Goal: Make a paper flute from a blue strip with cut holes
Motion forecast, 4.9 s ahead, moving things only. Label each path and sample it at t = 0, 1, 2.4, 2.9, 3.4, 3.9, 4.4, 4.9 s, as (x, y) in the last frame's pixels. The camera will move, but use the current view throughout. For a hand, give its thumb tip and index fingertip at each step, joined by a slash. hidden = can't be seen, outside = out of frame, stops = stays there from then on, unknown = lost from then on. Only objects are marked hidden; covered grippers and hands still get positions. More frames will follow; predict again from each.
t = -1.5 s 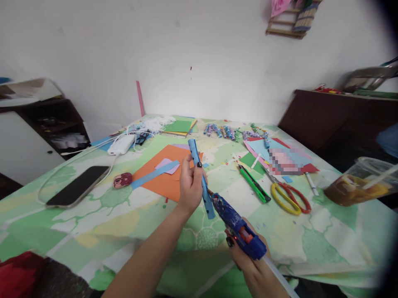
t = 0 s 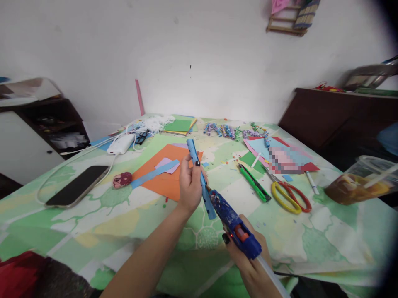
blue paper tube with holes: (201, 179) (194, 175) (217, 178) (210, 183) (216, 187) (218, 187) (218, 190) (221, 191)
blue hot glue gun: (234, 224) (254, 234) (231, 198) stops
left hand: (199, 162)/(199, 156) (189, 158)/(190, 153) (218, 174)/(220, 165) (220, 195)/(218, 181) (224, 197)/(219, 188) (222, 192)/(224, 186) (220, 194)/(223, 189) (223, 199)/(228, 189)
right hand: (226, 234)/(231, 238) (242, 240)/(241, 236) (229, 207)/(230, 197) (235, 210)/(234, 202) (236, 209)/(249, 186) (237, 208)/(253, 183) (234, 211)/(256, 184) (242, 211)/(273, 189)

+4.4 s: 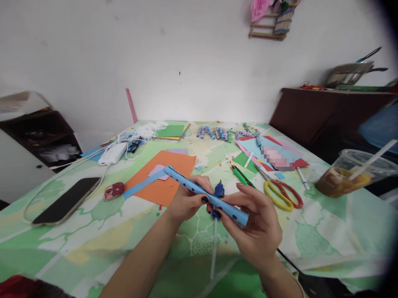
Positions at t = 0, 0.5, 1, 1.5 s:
blue paper tube with holes: (206, 195) (208, 196) (209, 186) (202, 181)
left hand: (208, 198)/(211, 193) (210, 203)/(215, 193) (208, 187)/(211, 180) (201, 172)/(206, 173)
right hand: (222, 214)/(240, 186) (230, 213)/(256, 190) (232, 210)/(254, 190) (247, 215)/(245, 215)

